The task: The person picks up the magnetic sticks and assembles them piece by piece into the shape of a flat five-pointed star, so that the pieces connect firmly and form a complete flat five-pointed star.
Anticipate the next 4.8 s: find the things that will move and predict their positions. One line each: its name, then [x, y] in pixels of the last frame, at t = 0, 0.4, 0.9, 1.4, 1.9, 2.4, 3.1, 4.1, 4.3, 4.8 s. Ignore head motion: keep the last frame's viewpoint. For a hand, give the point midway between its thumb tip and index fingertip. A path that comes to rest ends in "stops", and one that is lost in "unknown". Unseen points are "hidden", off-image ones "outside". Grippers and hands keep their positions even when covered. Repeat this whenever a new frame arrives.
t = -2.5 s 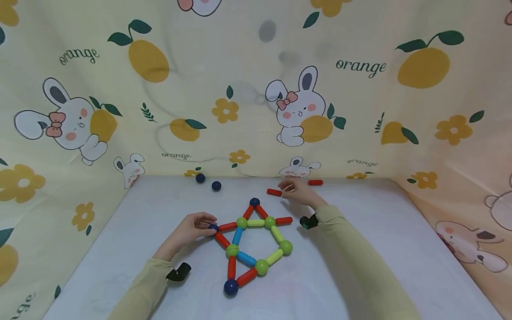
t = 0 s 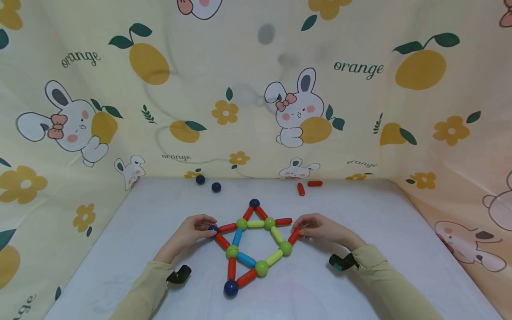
magnetic star assembly: [253, 244] [253, 244] [254, 246] [257, 243] [266, 233] [267, 235] [270, 232] [277, 235] stops
red magnetic stick: [294, 236] [293, 236] [293, 236] [294, 230] [283, 205] [279, 204] [276, 201] [253, 210] stops
left hand: [221, 226] [221, 226] [220, 223] [222, 225] [237, 243] [235, 223] [231, 208] [234, 238] [230, 217] [222, 181]
right hand: [300, 230] [299, 228] [302, 249] [296, 246] [296, 218] [301, 244] [306, 254] [322, 223] stops

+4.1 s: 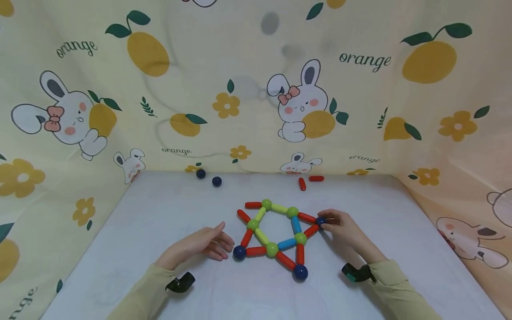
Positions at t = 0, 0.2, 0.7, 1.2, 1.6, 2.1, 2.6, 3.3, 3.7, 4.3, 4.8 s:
dark blue magnetic ball: [217, 181] [217, 181] [217, 181] [219, 189] [228, 196] [236, 205] stops
left hand: [235, 233] [231, 212] [223, 176] [228, 188] [237, 196] [243, 203] stops
right hand: [324, 219] [324, 218] [323, 219] [323, 219] [324, 219] [324, 219] [323, 219] [305, 198] [271, 192] [259, 200] [261, 197]

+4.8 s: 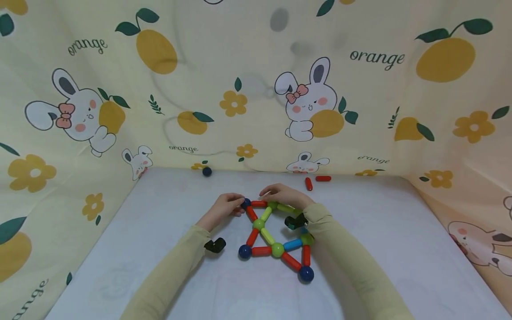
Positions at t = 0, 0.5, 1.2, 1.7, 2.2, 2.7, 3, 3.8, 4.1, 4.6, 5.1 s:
magnetic star assembly: [281, 229] [281, 229] [282, 228] [275, 229] [268, 225] stops
red magnetic stick: [259, 204] [259, 204] [266, 201] [280, 201] stops
red magnetic stick: [309, 184] [309, 184] [309, 184] [309, 184] [309, 184] [309, 182] [307, 186] [306, 190] [305, 201] [301, 212] [299, 213]
dark blue magnetic ball: [246, 204] [246, 204] [253, 197] [272, 191] stops
left hand: [249, 198] [250, 217] [250, 232] [241, 209] [238, 200] stops
right hand: [267, 197] [275, 197] [281, 193] [297, 199] [316, 188] [313, 184] [316, 186] [313, 191] [311, 202] [307, 213] [309, 209]

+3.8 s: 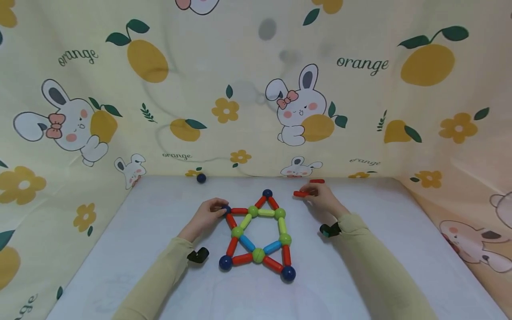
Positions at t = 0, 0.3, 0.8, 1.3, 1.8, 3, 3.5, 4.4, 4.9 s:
red magnetic stick: [300, 194] [299, 204] [295, 215] stops
red magnetic stick: [317, 181] [317, 181] [317, 181] [317, 181] [317, 181] [315, 189] [314, 190] [298, 232] [296, 232]
right hand: [307, 194] [305, 205] [302, 216] [303, 212] [324, 186] [319, 188] [316, 190] [300, 232] [301, 230]

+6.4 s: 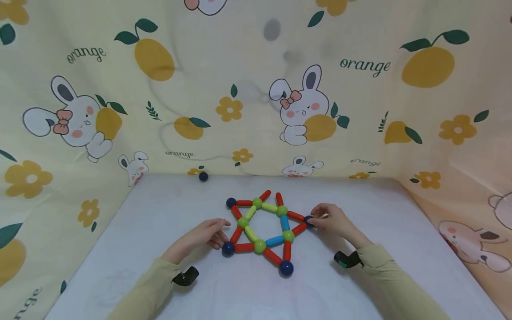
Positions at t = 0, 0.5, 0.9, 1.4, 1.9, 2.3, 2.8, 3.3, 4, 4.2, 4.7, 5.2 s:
magnetic star assembly: [266, 225] [269, 224] [269, 224] [269, 224] [269, 223] [273, 226] [277, 231] stops
red magnetic stick: [244, 204] [237, 213] [237, 213] [239, 213] [237, 215] [240, 231] [244, 244] stops
red magnetic stick: [266, 196] [252, 197] [252, 197] [252, 197] [251, 197] [244, 208] [243, 220] stops
red magnetic stick: [279, 199] [266, 196] [267, 196] [267, 196] [266, 196] [257, 200] [254, 208] stops
dark blue magnetic ball: [231, 203] [224, 218] [224, 218] [224, 220] [224, 221] [231, 243] [239, 259] stops
dark blue magnetic ball: [203, 177] [203, 177] [203, 177] [203, 177] [203, 177] [203, 177] [203, 177] [203, 177] [208, 180] [211, 185] [223, 192] [236, 207]
left hand: [233, 224] [248, 236] [248, 236] [238, 216] [230, 205] [234, 222] [236, 220] [206, 168] [214, 171] [219, 183] [230, 190] [242, 203]
right hand: [314, 218] [308, 203] [309, 230] [308, 244] [311, 241] [321, 229] stops

